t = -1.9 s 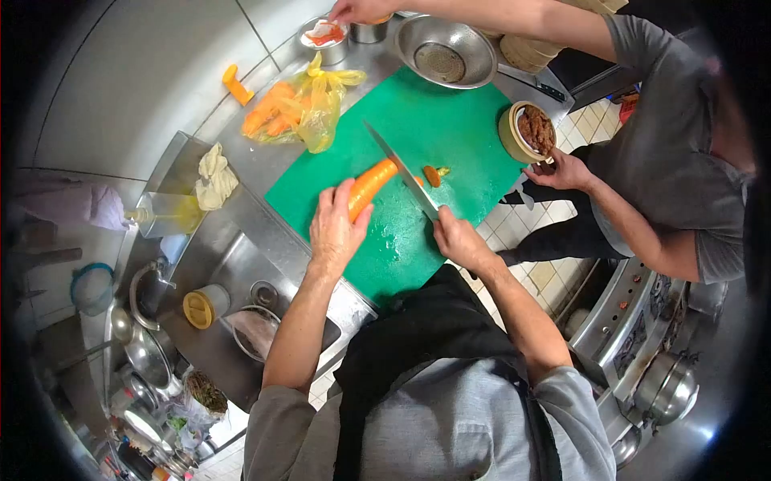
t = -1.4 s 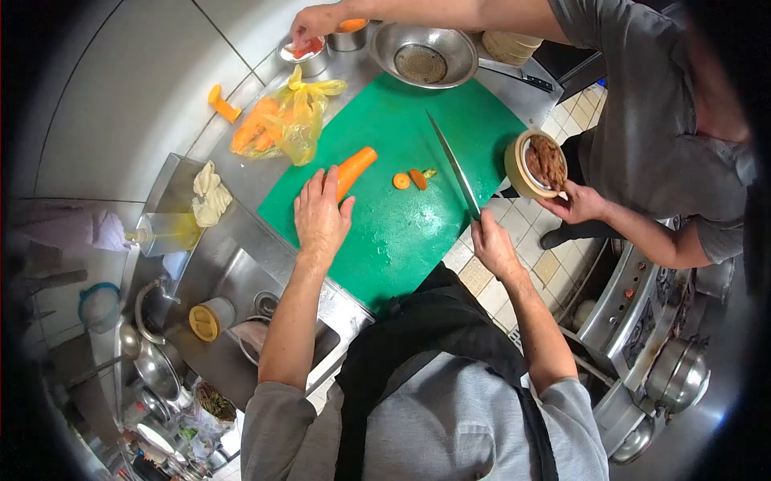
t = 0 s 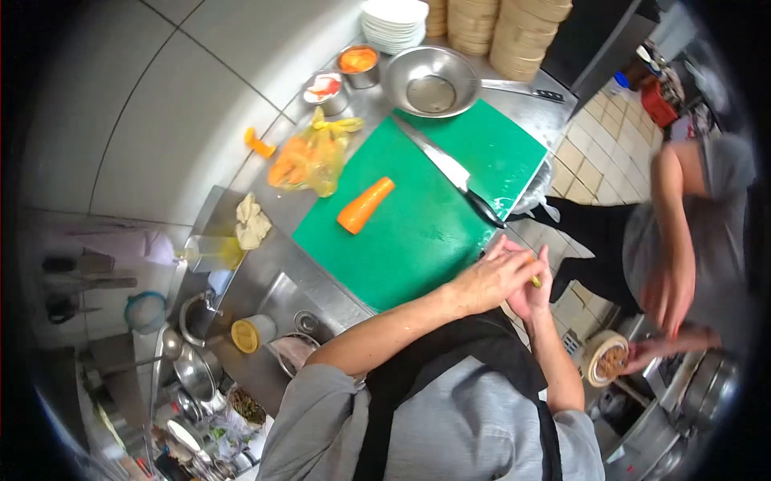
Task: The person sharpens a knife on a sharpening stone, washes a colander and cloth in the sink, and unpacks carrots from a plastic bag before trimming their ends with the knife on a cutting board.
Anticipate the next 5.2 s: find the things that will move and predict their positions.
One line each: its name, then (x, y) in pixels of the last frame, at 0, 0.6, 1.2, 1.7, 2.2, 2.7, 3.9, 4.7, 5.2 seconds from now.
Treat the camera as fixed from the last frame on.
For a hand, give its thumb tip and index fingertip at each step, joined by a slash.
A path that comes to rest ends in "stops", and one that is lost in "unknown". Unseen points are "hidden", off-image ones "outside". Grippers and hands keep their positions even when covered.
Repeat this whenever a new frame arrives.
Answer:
carrot with long green stem: hidden hidden hidden hidden (278, 172) (288, 179) (256, 208) (343, 190) (343, 190)
carrot with short stem end: hidden hidden hidden hidden (295, 187) (307, 182) stops
yellow plastic bag: (311, 159) (311, 159) (311, 159) (324, 153) (278, 163) (275, 167) (275, 167) (275, 167) (293, 170)
carrot end scraps: (534, 280) (542, 242) hidden hidden hidden hidden hidden hidden hidden
left hand: (515, 283)/(540, 264) (287, 176)/(270, 157) (279, 156)/(267, 153) (281, 159)/(283, 164) (266, 116)/(261, 127) (244, 164)/(247, 168) (273, 203)/(248, 204) (291, 169)/(288, 164) (308, 200)/(301, 195)
right hand: (548, 247)/(508, 243) (551, 232)/(538, 234) (539, 227)/(535, 230) (532, 240)/(527, 241) (518, 251)/(514, 254) (521, 257)/(516, 259) (511, 265)/(509, 266) (517, 275)/(515, 274) (519, 269)/(516, 269)

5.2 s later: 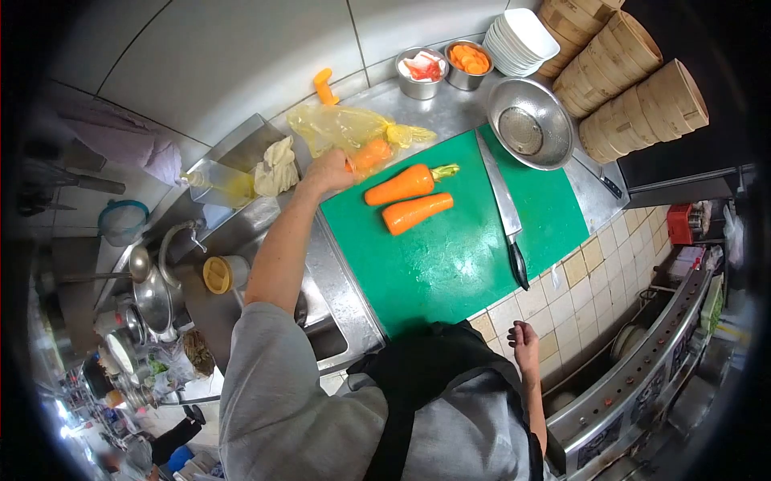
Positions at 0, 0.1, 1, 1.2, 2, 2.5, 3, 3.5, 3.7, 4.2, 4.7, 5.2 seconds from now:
large chef's knife with black handle: (508, 213) (508, 213) (508, 213) (508, 213) (508, 213) (508, 213) (508, 213) (508, 213) (508, 213) (511, 219) (528, 274) (528, 269)
carrot with short stem end: (367, 156) (358, 140) (484, 263) (495, 260) (418, 295) (433, 278) (433, 285) (435, 280) (439, 285) (443, 277) (479, 250) (486, 242)
yellow plastic bag: (352, 135) (340, 128) (469, 241) (481, 237) (581, 307) (575, 260) hidden hidden hidden hidden hidden hidden
left hand: (353, 173)/(347, 164) (347, 165)/(341, 158) (490, 290)/(498, 266) (497, 291)/(501, 267) (405, 314)/(411, 275) (440, 290)/(417, 271) (437, 289)/(413, 265) (436, 290)/(413, 265) (446, 291)/(419, 262) (449, 285)/(440, 257) (483, 259)/(481, 235) (494, 244)/(493, 223)
right hand: (516, 325)/(513, 323) (523, 323)/(519, 320) (502, 295)/(497, 288) (492, 309)/(486, 296) (621, 327)/(624, 318) (601, 261)/(592, 252) (566, 239)/(561, 233) (591, 252)/(588, 244) (561, 261)/(561, 245) (517, 262)/(519, 232) (533, 303)/(530, 288) (539, 296)/(541, 277)

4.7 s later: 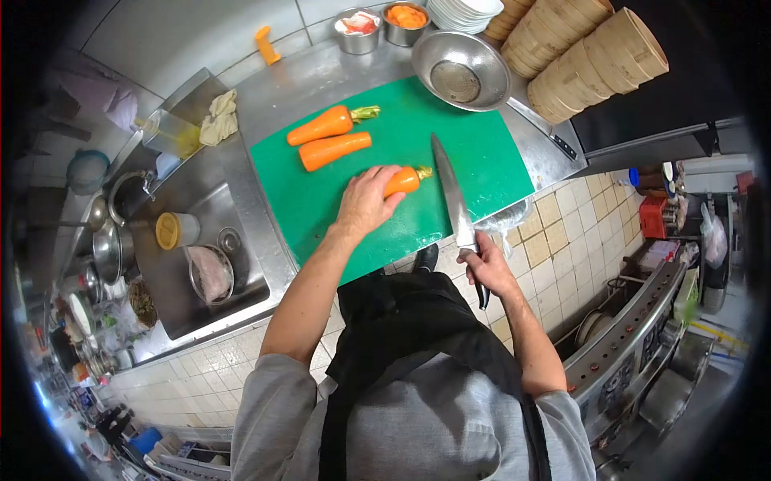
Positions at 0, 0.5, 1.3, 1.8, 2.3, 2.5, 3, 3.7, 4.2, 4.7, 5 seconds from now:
large chef's knife with black handle: (460, 224) (462, 216) (455, 206) (447, 193) (434, 175) (428, 162) (436, 179) (417, 199) (462, 206) (525, 273) (527, 282)
carrot with short stem end: (392, 184) (396, 175) (406, 174) (405, 171) (403, 172) (403, 172) (367, 192) (380, 192) (347, 171) (360, 182) (360, 182)
carrot end scraps: hidden hidden hidden hidden hidden (446, 161) (446, 161) (446, 161) (446, 161) (452, 160) (426, 164)
left hand: (400, 197)/(396, 170) (412, 181)/(409, 159) (420, 178)/(423, 157) (416, 175)/(416, 154) (417, 178)/(416, 156) (418, 182)/(416, 152) (355, 212)/(352, 178) (373, 209)/(377, 179) (387, 193)/(388, 161) (453, 175)/(451, 149) (434, 173)/(434, 157)
right hand: (464, 253)/(462, 238) (470, 246)/(472, 225) (468, 248)/(472, 231) (460, 245)/(467, 236) (449, 224)/(456, 212) (440, 203)/(447, 192) (453, 218)/(460, 210) (436, 231)/(441, 223) (470, 254)/(476, 249) (513, 297)/(515, 300) (516, 307)/(517, 308)

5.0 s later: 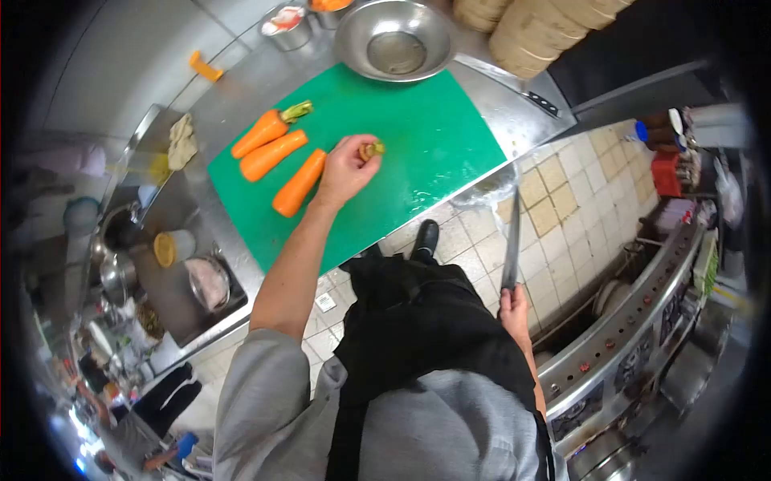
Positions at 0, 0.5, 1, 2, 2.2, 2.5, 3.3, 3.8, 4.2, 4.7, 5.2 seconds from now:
large chef's knife with black handle: (510, 265) (506, 264) (501, 271) (552, 276) (548, 278) (547, 289) (547, 294) (555, 250) (545, 250) (469, 285) (469, 270)
carrot end scraps: (369, 150) (337, 212) (296, 189) (316, 211) (417, 235) (476, 193) hidden hidden hidden hidden hidden
waste bin with clear liner: (487, 189) (487, 189) (487, 189) (487, 189) (487, 189) (487, 189) (475, 202) (469, 215) stops
left hand: (379, 159)/(376, 141) (335, 220)/(334, 200) (305, 194)/(293, 179) (320, 217)/(302, 204) (429, 243)/(420, 226) (483, 198)/(471, 194) (460, 238)/(442, 238) (382, 325)/(371, 316) (365, 249)/(337, 222) (304, 185)/(269, 145) (301, 187)/(278, 150)
right hand: (504, 291)/(505, 292) (504, 288)/(506, 292) (504, 293)/(507, 295) (560, 295)/(558, 293) (556, 298)/(555, 295) (554, 309)/(557, 310) (551, 312)/(554, 313) (557, 270)/(558, 271) (546, 275)/(548, 278) (479, 313)/(483, 317) (469, 297)/(473, 302)

